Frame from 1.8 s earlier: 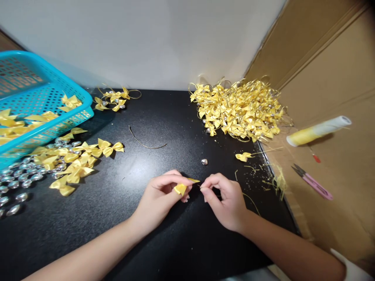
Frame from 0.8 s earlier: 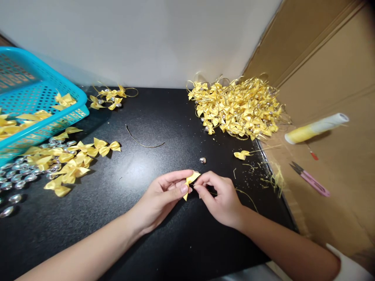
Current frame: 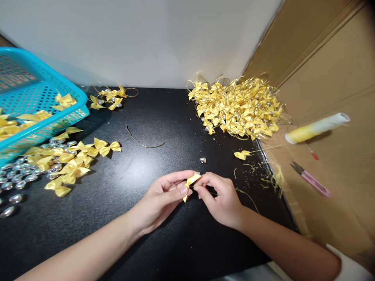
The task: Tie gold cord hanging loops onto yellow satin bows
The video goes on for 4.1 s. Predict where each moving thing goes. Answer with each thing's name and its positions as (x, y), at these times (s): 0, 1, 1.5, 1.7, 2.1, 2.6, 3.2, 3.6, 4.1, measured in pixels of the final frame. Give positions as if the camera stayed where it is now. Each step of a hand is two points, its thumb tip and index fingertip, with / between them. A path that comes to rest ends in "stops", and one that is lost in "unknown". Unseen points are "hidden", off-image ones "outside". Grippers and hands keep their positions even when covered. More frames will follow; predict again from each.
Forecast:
yellow satin bow: (190, 183) (191, 184) (190, 187) (190, 187) (191, 184) (191, 185) (189, 183) (188, 184) (181, 177)
needle with yellow thread: (243, 193) (243, 193) (243, 193) (242, 194) (243, 194) (217, 192) (213, 188) (243, 200) (229, 170)
left hand: (191, 191)/(192, 175) (193, 193)/(195, 177) (190, 195)/(194, 179) (192, 196)/(196, 181) (192, 191)/(193, 176) (193, 190)/(198, 175) (193, 187)/(196, 175) (194, 188)/(197, 175) (186, 180)/(189, 167)
right hand: (197, 186)/(197, 193) (196, 187)/(197, 194) (195, 188)/(196, 197) (194, 189)/(196, 199) (196, 186)/(195, 191) (198, 182)/(195, 180) (194, 182)/(192, 182) (191, 182)/(190, 186) (303, 152)/(298, 158)

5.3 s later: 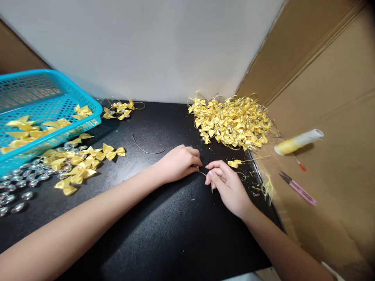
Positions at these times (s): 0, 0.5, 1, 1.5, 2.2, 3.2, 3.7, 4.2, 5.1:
yellow satin bow: hidden (174, 158) (174, 158) (174, 158) (174, 158) (174, 158) (195, 183) (193, 184) (196, 182)
small silver bell: hidden (203, 173) (208, 172) (207, 172) (206, 172) (200, 176) (195, 179) stops
needle with yellow thread: (203, 173) (207, 176) (206, 183) (204, 189) (202, 188) (191, 164) (185, 169) (180, 173) (230, 192)
left hand: (201, 169)/(202, 171) (207, 172)/(208, 173) (207, 175)/(213, 170) (208, 175)/(208, 177) (208, 174)/(207, 174) (201, 164)/(201, 169) unknown
right hand: (209, 172)/(207, 170) (207, 179)/(213, 179) (207, 177)/(208, 172) (204, 179)/(206, 174) (202, 179)/(206, 176) (200, 179)/(197, 178) (193, 181)/(190, 179) (196, 186)/(194, 172) (313, 194)/(313, 200)

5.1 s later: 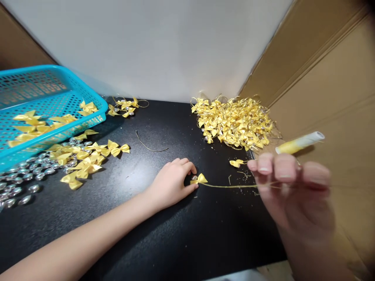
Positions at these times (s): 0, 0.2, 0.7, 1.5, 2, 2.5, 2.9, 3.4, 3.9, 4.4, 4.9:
yellow satin bow: (199, 180) (198, 179) (199, 169) (193, 167) (192, 167) (190, 167) (188, 167) (193, 162) (193, 161) (198, 169) (200, 172)
small silver bell: (195, 178) (197, 178) (198, 174) hidden hidden (198, 166) (195, 171) (197, 164) (193, 166) hidden hidden
needle with yellow thread: (237, 187) (247, 184) (242, 178) (225, 175) (225, 172) (235, 167) (234, 170) (235, 168) (215, 173) (204, 173) hidden
left hand: (196, 185)/(195, 177) (194, 180)/(194, 176) (196, 172)/(199, 173) (190, 169)/(194, 167) (194, 174)/(194, 165) (190, 172)/(195, 163) (191, 170)/(194, 164) (193, 168)/(195, 169) (195, 168)/(191, 162) (200, 175)/(196, 173) (202, 176)/(196, 176)

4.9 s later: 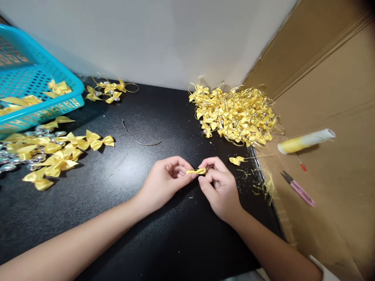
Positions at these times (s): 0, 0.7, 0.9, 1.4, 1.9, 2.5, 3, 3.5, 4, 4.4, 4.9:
left hand: (199, 176)/(192, 175) (198, 175)/(188, 177) (197, 174)/(187, 177) (196, 174)/(187, 178) (193, 178)/(190, 183) stops

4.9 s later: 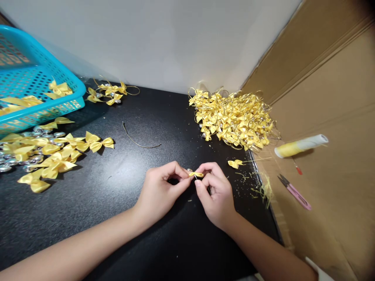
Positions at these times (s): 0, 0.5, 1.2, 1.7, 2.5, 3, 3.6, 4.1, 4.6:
yellow satin bow: (196, 175) (196, 175) (196, 177) (195, 182) (190, 174) (191, 175) (191, 176) (193, 186) (187, 199)
needle with yellow thread: (196, 178) (198, 184) (200, 194) (200, 197) (241, 160) (233, 160) (232, 162) (229, 167) (217, 172)
left hand: (191, 179)/(187, 184) (191, 181)/(186, 186) (190, 180)/(189, 185) (192, 184)/(192, 193) (192, 176)/(191, 177) (193, 168)/(196, 170) (193, 177)/(198, 173) (199, 187)/(199, 182) (189, 199)/(188, 203)
right hand: (200, 182)/(205, 196) (198, 181)/(202, 195) (197, 185)/(198, 177) (199, 180)/(196, 182) (337, 144)/(358, 153) (292, 142)/(294, 145) (285, 141)/(283, 144) (291, 143)/(288, 146) (255, 133)/(254, 134)

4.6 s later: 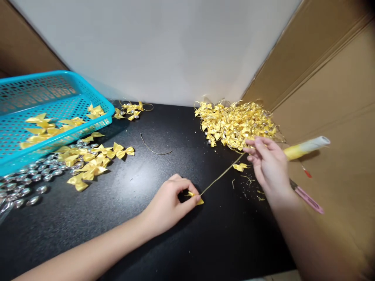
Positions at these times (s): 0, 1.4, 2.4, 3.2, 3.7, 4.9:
yellow satin bow: (196, 197) (183, 198) (182, 193) (183, 193) (183, 193) hidden
needle with yellow thread: (223, 174) (198, 159) stops
thin gold cord: (153, 151) (153, 151) (153, 151) (162, 152) (194, 177) (200, 178)
left hand: (199, 198)/(197, 202) (177, 199)/(177, 199) (177, 195)/(176, 196) (160, 152)/(159, 154) (193, 179)/(190, 185) (188, 193)/(185, 194)
right hand: (254, 137)/(254, 138) (182, 203)/(183, 200) (192, 196)/(184, 196) (202, 184)/(197, 187) (202, 183)/(194, 180) (213, 169)/(210, 169)

